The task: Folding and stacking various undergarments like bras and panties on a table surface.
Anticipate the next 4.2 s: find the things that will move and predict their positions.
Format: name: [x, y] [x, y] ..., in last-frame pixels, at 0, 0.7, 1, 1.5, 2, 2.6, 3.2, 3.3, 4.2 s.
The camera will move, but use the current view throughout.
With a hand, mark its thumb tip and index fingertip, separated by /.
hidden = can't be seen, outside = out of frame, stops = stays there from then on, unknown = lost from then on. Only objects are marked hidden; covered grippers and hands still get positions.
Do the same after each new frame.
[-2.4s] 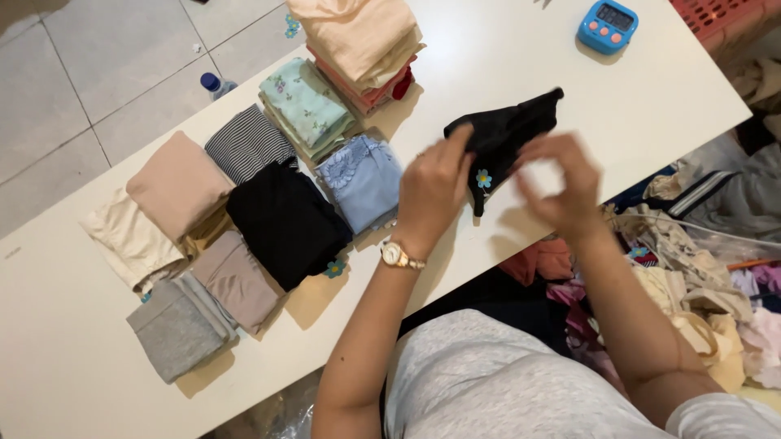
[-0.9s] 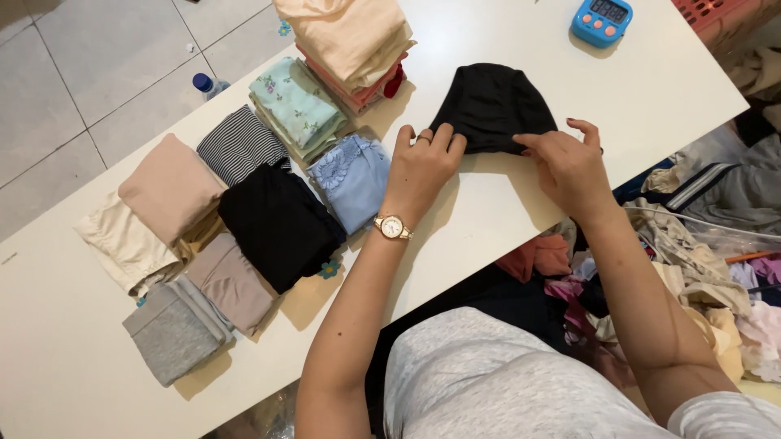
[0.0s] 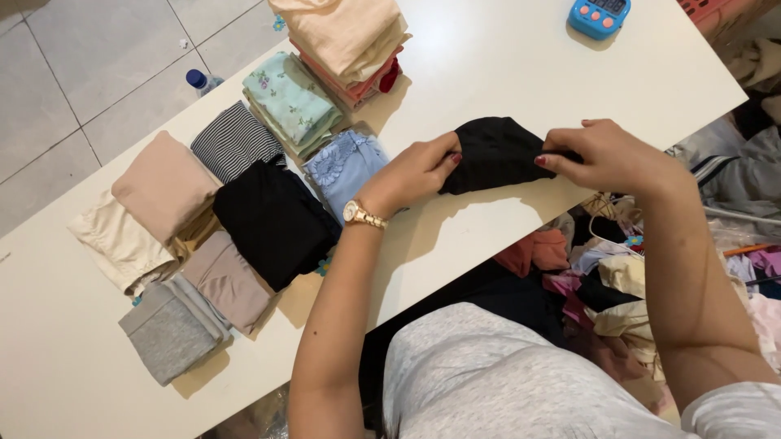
black panties with thin straps: [495, 155] [490, 152] [493, 151] [485, 142] [488, 135] [479, 126] [504, 86] [478, 86] [262, 213]
left hand: [455, 158]/[449, 165] [433, 131]/[421, 131] [454, 125]/[451, 104] [475, 176]/[478, 128] [477, 152]/[482, 122] [479, 144]/[457, 78] [410, 177]/[388, 143] [397, 173]/[393, 138] [245, 258]/[206, 246]
right hand: [542, 162]/[550, 168] [517, 125]/[522, 132] [517, 120]/[533, 118] [505, 190]/[507, 130] [499, 167]/[511, 115] [488, 163]/[489, 110] [502, 104]/[500, 79] [476, 113]/[474, 77] [266, 209]/[249, 164]

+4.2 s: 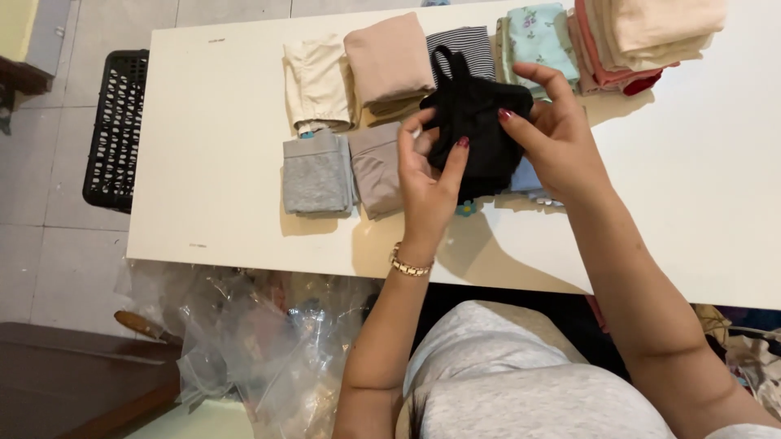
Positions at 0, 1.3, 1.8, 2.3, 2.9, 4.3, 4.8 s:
black panties with thin straps: [476, 119] [478, 138] stops
left hand: [463, 142]/[435, 113] [555, 174]/[545, 139] [674, 284]/[709, 244] [663, 274]/[679, 236] [662, 277]/[667, 240] [479, 79]/[484, 53] unknown
right hand: [505, 114]/[515, 69] [766, 167]/outside outside outside outside outside outside

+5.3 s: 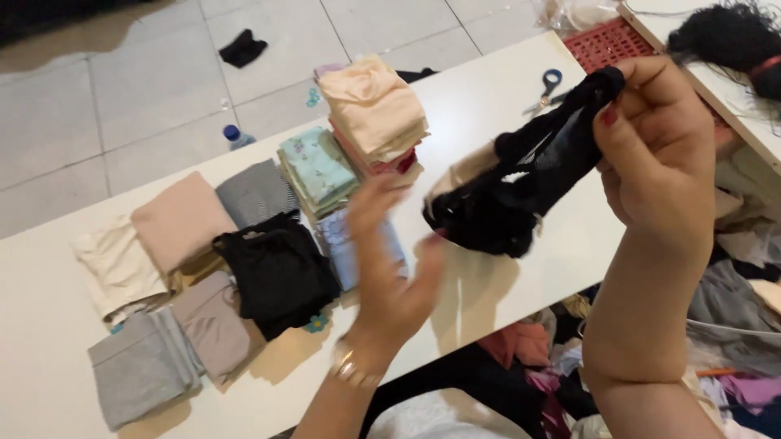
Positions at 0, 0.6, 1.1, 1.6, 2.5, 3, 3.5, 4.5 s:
black bra with beige lining: [512, 183] [517, 201] [522, 207] [386, 247] [296, 255] [367, 231] [348, 292] [348, 292]
folded cream underwear: [120, 268] [120, 268] [120, 268] [120, 268] [120, 268] [120, 268] [120, 268] [31, 266]
left hand: [427, 237]/[397, 199] [409, 195]/[427, 186] [435, 193]/[443, 161] [339, 185]/[292, 118] [234, 286]/[215, 263] [213, 287]/[197, 265] [127, 309]/[96, 292] [99, 273]/[56, 270]
right hand: [605, 109]/[605, 87] [622, 150]/[670, 89] [624, 178]/[645, 135] [547, 167]/[576, 123] [307, 274]/[316, 261] [486, 127]/[475, 122] [433, 161]/[440, 127] [337, 233]/[316, 199]

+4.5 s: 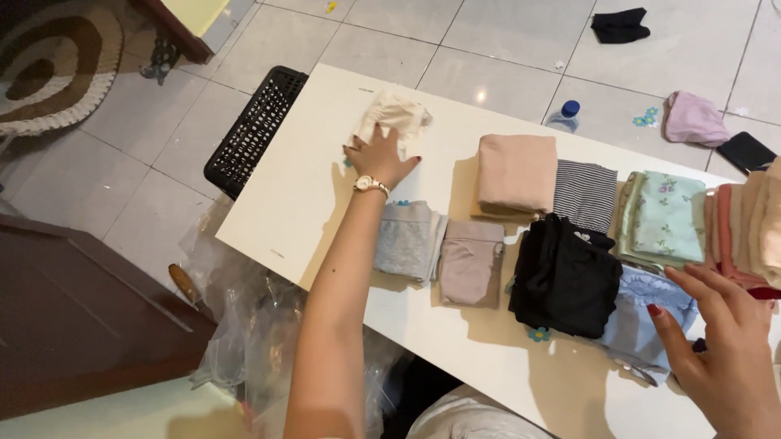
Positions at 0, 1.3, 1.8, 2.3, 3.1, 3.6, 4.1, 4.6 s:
folded cream underwear: [393, 122] [352, 126] stops
folded gray underwear stack: [408, 240] [413, 240] [407, 244] [315, 222] [306, 227] stops
folded blush pink underwear stack: [516, 173] [516, 173] [516, 173] [516, 173] [521, 177] [437, 156] [416, 153] [421, 186]
left hand: [420, 158]/[396, 133] [401, 231]/[389, 220] [395, 235]/[373, 217] [303, 212]/[289, 186] [525, 191]/[478, 170] [436, 160]/[397, 135] [409, 159]/[371, 134] [479, 264]/[452, 245]
right hand: [660, 315]/[671, 272] [411, 290]/[422, 250] [419, 303]/[421, 260] [466, 340]/[453, 302] [484, 366]/[471, 334] [489, 370]/[478, 344] [482, 368]/[473, 339] [456, 359]/[442, 339]

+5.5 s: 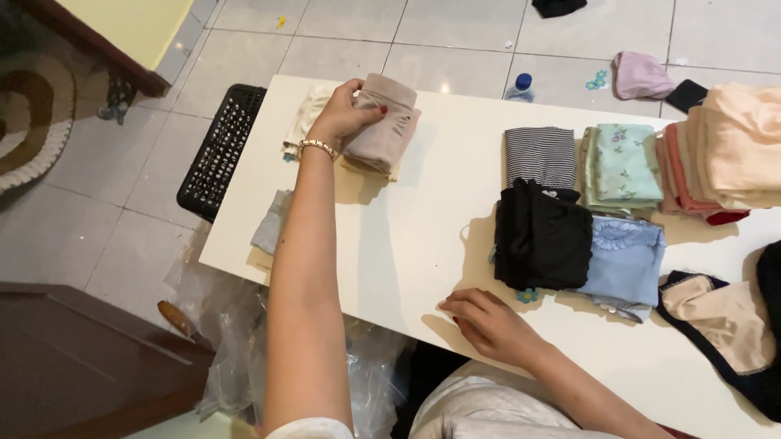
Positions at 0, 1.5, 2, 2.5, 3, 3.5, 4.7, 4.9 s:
black panties with thin straps: [544, 237] [544, 237] [530, 228] [441, 225] [353, 226] [349, 233] stops
folded black underwear stack: [543, 245] [543, 245] [529, 237] [440, 234] [352, 235] stops
folded light blue underwear stack: [626, 262] [626, 262] [626, 262] [626, 262] [626, 262] [626, 262] [532, 255] [469, 256]
left hand: [387, 110]/[377, 96] [490, 197]/[470, 178] [526, 238]/[489, 218] [436, 226]/[407, 204] [349, 227]/[326, 210] [338, 229]/[314, 208] [520, 263]/[492, 219] [458, 265]/[431, 221]
right hand: [458, 319]/[441, 308] [517, 327]/[512, 319] [530, 255]/[567, 219] [442, 260]/[464, 208] [357, 271]/[370, 218] [433, 274]/[427, 239] [535, 268]/[567, 225] [479, 273]/[500, 225]

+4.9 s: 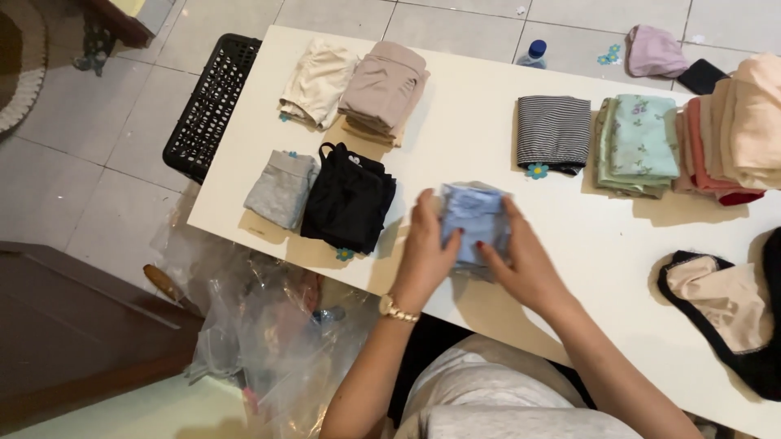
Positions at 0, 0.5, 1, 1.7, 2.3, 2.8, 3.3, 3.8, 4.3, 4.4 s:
folded light blue underwear stack: [475, 227] [445, 224] stops
folded striped underwear: [553, 133] [553, 133] [553, 133] [516, 126] [464, 111] [443, 115] stops
folded mint floral underwear stack: [637, 143] [637, 143] [637, 143] [637, 143] [637, 126] [625, 124] [527, 116] [561, 106] stops
tall peach and coral underwear stack: [741, 130] [741, 130] [741, 130] [741, 130] [741, 130] [741, 130] [741, 130] [741, 130] [730, 126] [717, 125]
left hand: [461, 237]/[436, 190] [416, 233]/[409, 196] [511, 184]/[498, 151] [489, 141]/[483, 105] [463, 129]/[465, 100] [478, 150]/[477, 127] [490, 155]/[484, 126] [578, 206]/[577, 171] [573, 220]/[574, 188] [572, 219]/[573, 189]
right hand: [482, 246]/[506, 197] [491, 259]/[509, 206] [726, 248]/[738, 226] [519, 174]/[541, 139] [604, 151]/[643, 119] [579, 161]/[613, 128] [491, 163]/[508, 124] outside outside/[759, 114] [764, 103]/[738, 116]

